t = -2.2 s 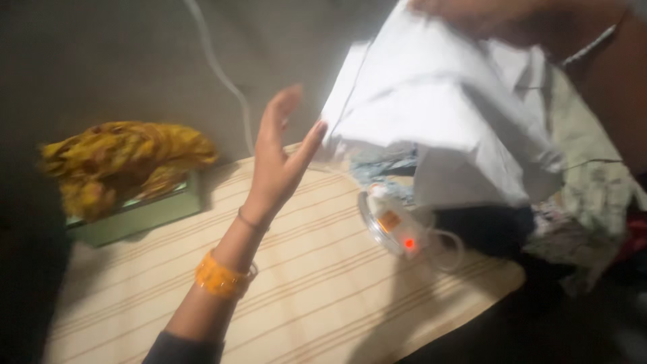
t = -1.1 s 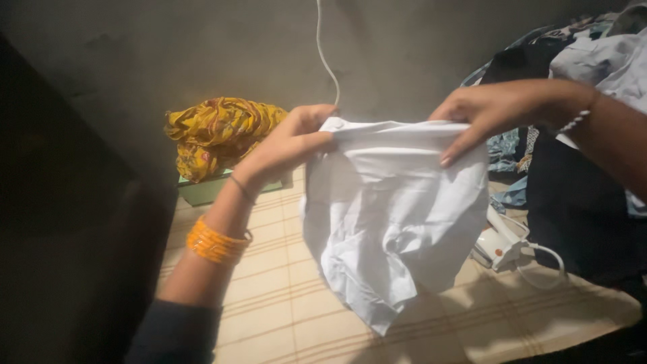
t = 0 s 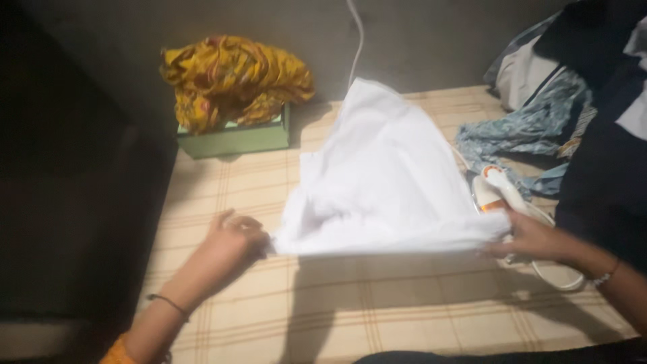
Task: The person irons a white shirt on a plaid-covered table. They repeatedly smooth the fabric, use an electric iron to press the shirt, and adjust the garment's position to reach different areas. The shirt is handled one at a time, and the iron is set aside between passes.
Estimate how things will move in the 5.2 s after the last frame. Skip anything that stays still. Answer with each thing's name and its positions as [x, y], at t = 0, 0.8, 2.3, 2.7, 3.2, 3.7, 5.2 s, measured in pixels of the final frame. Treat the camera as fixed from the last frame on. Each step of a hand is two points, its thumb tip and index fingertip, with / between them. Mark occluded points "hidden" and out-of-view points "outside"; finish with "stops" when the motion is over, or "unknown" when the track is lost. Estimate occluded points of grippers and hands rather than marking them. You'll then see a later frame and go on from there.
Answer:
white collared shirt: [382, 182] [375, 223] [359, 45] [362, 101] [367, 223] [369, 231] [367, 230]
left hand: [264, 251]/[267, 251] [313, 296]/[306, 280] outside [220, 149]/[245, 135] [280, 295]/[283, 294] [281, 223]/[273, 214] [316, 158]/[313, 147]
right hand: [486, 249]/[494, 240] [465, 271]/[469, 263] outside [523, 114]/[523, 101] [466, 289]/[469, 290] [437, 196]/[432, 190] [432, 166]/[426, 161]

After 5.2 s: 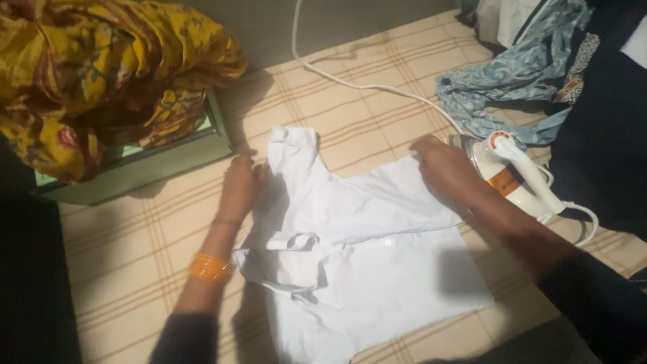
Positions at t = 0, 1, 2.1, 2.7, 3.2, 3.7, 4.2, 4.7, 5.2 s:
white collared shirt: [354, 253] [352, 224] [352, 224] [354, 241] [359, 248] [359, 262] [366, 280] [363, 267] [347, 240]
left hand: [262, 167]/[254, 151] [376, 319]/[378, 291] [287, 321]/[285, 302] outside outside outside outside outside [275, 261]/[276, 265]
right hand: [428, 161]/[416, 152] [382, 283]/[372, 256] [394, 284]/[386, 252] outside outside outside outside [332, 312]/[327, 309] [267, 232]/[271, 215]

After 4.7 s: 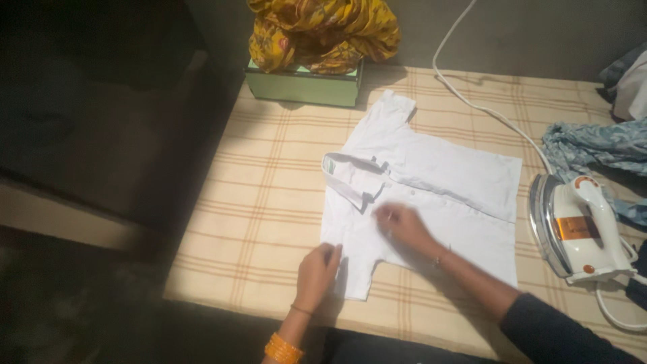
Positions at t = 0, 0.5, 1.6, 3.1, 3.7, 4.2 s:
white collared shirt: [414, 200] [407, 196] [224, 124] [317, 203] [327, 190] [336, 178]
white and orange electric iron: [576, 229] [576, 229] [576, 229] [468, 245] [436, 203] [416, 143]
left hand: [338, 249]/[334, 258] [348, 185]/[347, 189] outside [396, 156]/[403, 148] [400, 111]/[399, 110] [381, 138]/[379, 127]
right hand: [377, 219]/[373, 220] [350, 168]/[357, 161] [382, 170]/[400, 170] [466, 208]/[475, 209] [430, 170]/[449, 170] [408, 114]/[426, 113]

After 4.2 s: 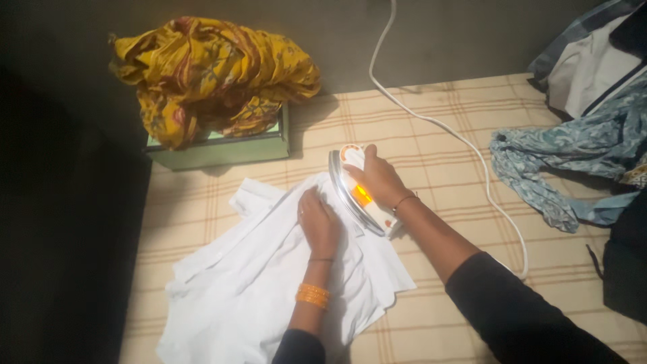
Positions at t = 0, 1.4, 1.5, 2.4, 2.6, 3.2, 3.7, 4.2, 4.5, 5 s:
white collared shirt: [281, 273] [274, 283] [278, 279] [272, 288] [275, 286] [279, 291] [275, 288] [279, 288] [269, 288] [277, 282]
white and orange electric iron: [366, 192] [392, 259] [380, 229] [414, 307] [386, 256] [371, 224] [408, 295] [348, 180] [382, 249] [489, 302]
left hand: [324, 201]/[320, 188] [316, 228]/[312, 209] [316, 227]/[312, 208] [314, 227]/[310, 209] [313, 224]/[309, 206] [308, 225]/[302, 201] [308, 226]/[304, 205] [307, 223]/[302, 201] [299, 218]/[296, 202] [321, 200]/[308, 188]
right hand: [347, 169]/[369, 161] [377, 236]/[398, 229] [367, 207]/[387, 197] [401, 284]/[421, 274] [373, 234]/[392, 222] [353, 199]/[372, 180] [397, 275]/[415, 266] [331, 155]/[350, 140] [366, 225]/[384, 209] [481, 268]/[504, 264]

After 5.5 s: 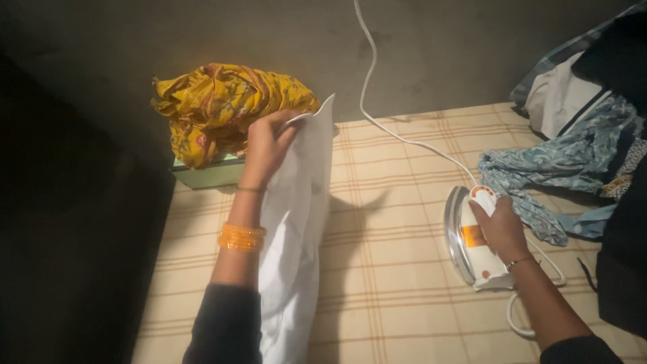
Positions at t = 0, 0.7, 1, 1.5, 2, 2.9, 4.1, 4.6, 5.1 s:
white collared shirt: [293, 233] [292, 286] [288, 282] [286, 277] [294, 285] [294, 282] [294, 281] [288, 280] [290, 277]
white and orange electric iron: [478, 238] [461, 292] [435, 332] [390, 292] [384, 284] [351, 230] [343, 211] [387, 295] [362, 249]
left hand: [300, 130]/[303, 121] [369, 285]/[362, 265] [332, 247]/[332, 241] [327, 225]/[320, 212] [284, 318]/[278, 302] [291, 310]/[285, 295] [291, 309]/[285, 293] [287, 312]/[282, 297] [292, 311]/[287, 295]
right hand: [472, 205]/[495, 205] [444, 257]/[457, 265] [416, 303]/[427, 296] [370, 268]/[388, 262] [365, 261]/[380, 246] [333, 210]/[348, 202] [322, 191]/[338, 183] [372, 273]/[383, 256] [346, 229]/[362, 220]

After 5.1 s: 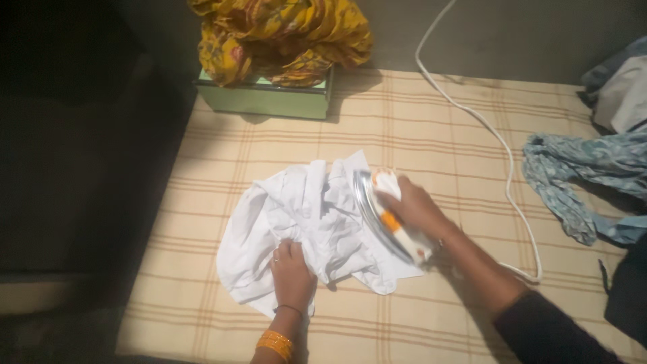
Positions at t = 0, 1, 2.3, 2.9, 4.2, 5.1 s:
white collared shirt: [303, 231] [305, 235] [308, 234] [308, 234] [371, 271] [521, 215]
white and orange electric iron: [392, 218] [424, 280] [456, 220] [473, 139] [473, 139] hidden
left hand: [302, 264]/[300, 248] [311, 231]/[300, 219] [340, 206]/[330, 182] [338, 205]/[329, 182] [431, 234]/[455, 200] [395, 116]/[381, 117]
right hand: [380, 194]/[395, 188] [411, 256]/[427, 252] [450, 195]/[463, 192] [417, 174]/[441, 153] [468, 214]/[497, 181] outside/[628, 130]

